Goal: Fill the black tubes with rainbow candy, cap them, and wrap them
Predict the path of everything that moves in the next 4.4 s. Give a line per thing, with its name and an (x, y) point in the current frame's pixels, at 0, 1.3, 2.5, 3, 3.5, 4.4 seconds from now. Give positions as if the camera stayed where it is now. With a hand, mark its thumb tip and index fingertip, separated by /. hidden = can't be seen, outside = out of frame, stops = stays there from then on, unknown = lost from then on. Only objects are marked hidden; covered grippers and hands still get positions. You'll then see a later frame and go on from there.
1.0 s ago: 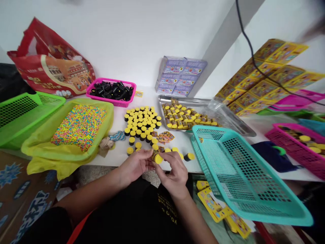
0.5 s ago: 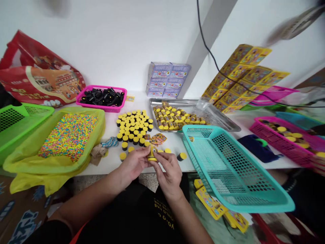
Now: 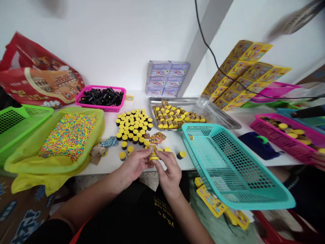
yellow-capped tube in printed sleeve: (153, 155) (153, 158) (194, 140) (194, 142) stops
left hand: (152, 148)/(153, 152) (154, 153)/(154, 157) (124, 145)/(123, 148) (143, 140)/(141, 143) (166, 138)/(163, 133) (109, 147)/(109, 147)
right hand: (155, 159)/(155, 151) (156, 161)/(151, 156) (193, 142)/(194, 139) (158, 163)/(161, 166) (162, 173)/(162, 179) (168, 184)/(169, 186)

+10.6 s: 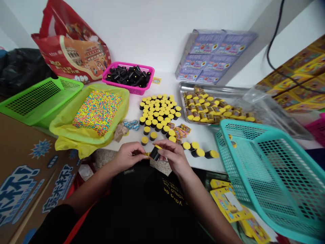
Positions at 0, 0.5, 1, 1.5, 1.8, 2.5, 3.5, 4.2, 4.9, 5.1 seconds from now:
black tube with yellow cap: (155, 152) (152, 152) (153, 152) (159, 155) (156, 163) (164, 152) (158, 152) (159, 157) (165, 155) (168, 154)
printed wrapper sleeve: (147, 155) (146, 158) (146, 159) (149, 161) (150, 155) (151, 156) (151, 163) (151, 165) (159, 159) (165, 153)
left hand: (149, 157)/(144, 156) (150, 160)/(148, 153) (150, 159)/(150, 153) (149, 156)/(149, 149) (149, 152)/(147, 148) (152, 157)/(145, 158) (158, 162)/(154, 157) (157, 160)/(152, 158) (160, 146)/(161, 150) (164, 146)/(161, 145)
right hand: (157, 150)/(155, 144) (154, 149)/(155, 146) (152, 150)/(155, 147) (160, 151)/(159, 146) (153, 161)/(150, 154) (166, 148)/(163, 144) (155, 151)/(158, 149) (160, 158)/(158, 151) (162, 157)/(164, 148) (165, 156)/(170, 147)

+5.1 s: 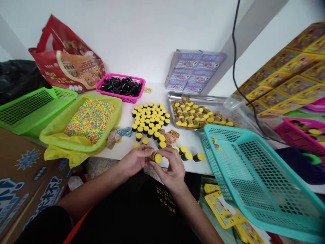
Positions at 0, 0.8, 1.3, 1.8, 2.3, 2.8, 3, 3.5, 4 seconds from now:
black tube with yellow cap: (156, 157) (155, 150) (158, 152) (160, 153) (163, 156) (230, 147) (219, 148) (219, 152) (219, 152)
printed wrapper sleeve: (153, 157) (155, 148) (158, 148) (160, 150) (164, 155) (227, 146) (217, 147) (219, 152) (219, 152)
left hand: (153, 151)/(151, 150) (154, 143)/(154, 145) (158, 145)/(159, 148) (159, 148)/(159, 151) (164, 150)/(161, 154) (158, 149)/(155, 153) (140, 143)/(137, 145) (124, 138)/(124, 136) (130, 133)/(127, 133)
right hand: (154, 159)/(158, 151) (160, 155)/(158, 148) (162, 156)/(162, 148) (163, 158)/(162, 154) (168, 156)/(164, 155) (228, 152)/(230, 148) (221, 154)/(221, 148) (184, 171)/(184, 168) (176, 166)/(177, 169)

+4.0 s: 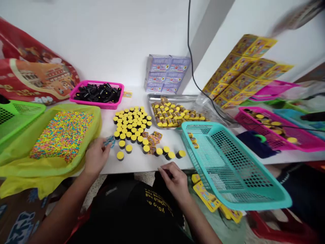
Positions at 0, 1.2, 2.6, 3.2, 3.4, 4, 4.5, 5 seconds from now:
black tube with yellow cap: (129, 149) (129, 149) (127, 150) (130, 157) (127, 174) (136, 168) (133, 162) (132, 161)
printed wrapper sleeve: hidden hidden (108, 166) (112, 165) (119, 167) (123, 167) stops
left hand: (110, 144)/(108, 144) (161, 134)/(157, 133) (111, 166)/(105, 171) (115, 167)/(110, 171) (121, 170)/(114, 172) (124, 168)/(118, 172) (128, 172)/(122, 172) (128, 172)/(125, 170)
right hand: (159, 169)/(160, 173) (162, 175)/(162, 181) (126, 152)/(124, 148) (125, 158)/(127, 149) (125, 175)/(121, 163) (132, 166)/(131, 159) (132, 162)/(133, 156) (132, 159)/(134, 155)

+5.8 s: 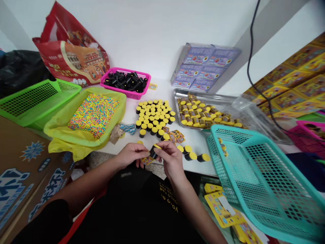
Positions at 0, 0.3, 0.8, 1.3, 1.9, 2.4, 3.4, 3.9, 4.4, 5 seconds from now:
black tube with yellow cap: (155, 151) (157, 151) (159, 151) (155, 153) (158, 151) (160, 150) (173, 146) stops
printed wrapper sleeve: (147, 160) (150, 162) (154, 162) (150, 160) (150, 159) (156, 149) (173, 143) (173, 144) (174, 145) (171, 143)
left hand: (152, 153)/(149, 157) (154, 153)/(153, 156) (157, 153)/(157, 158) (155, 150)/(152, 155) (154, 149)/(152, 155) (156, 142)/(158, 150) (168, 138)/(169, 140) unknown
right hand: (155, 148)/(158, 146) (156, 149)/(160, 146) (159, 149)/(165, 148) (155, 154)/(158, 149) (160, 154)/(158, 146) (159, 153)/(161, 146) (168, 150)/(172, 141) unknown

